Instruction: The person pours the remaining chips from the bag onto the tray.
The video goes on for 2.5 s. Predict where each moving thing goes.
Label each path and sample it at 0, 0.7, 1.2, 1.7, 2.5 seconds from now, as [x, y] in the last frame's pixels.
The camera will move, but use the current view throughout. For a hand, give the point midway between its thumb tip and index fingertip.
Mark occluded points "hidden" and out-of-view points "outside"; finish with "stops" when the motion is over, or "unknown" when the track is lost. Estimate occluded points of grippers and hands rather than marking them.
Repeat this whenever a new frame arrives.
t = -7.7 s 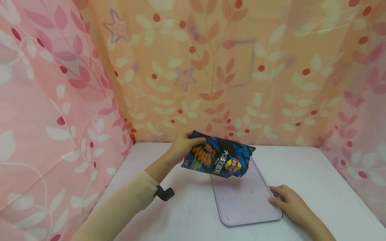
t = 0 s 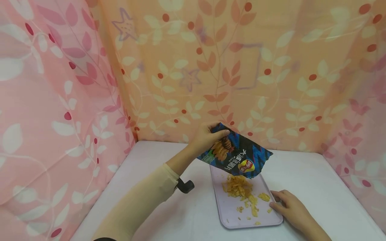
left hand: [230, 132] [240, 136] [238, 134] [226, 129] [212, 125]

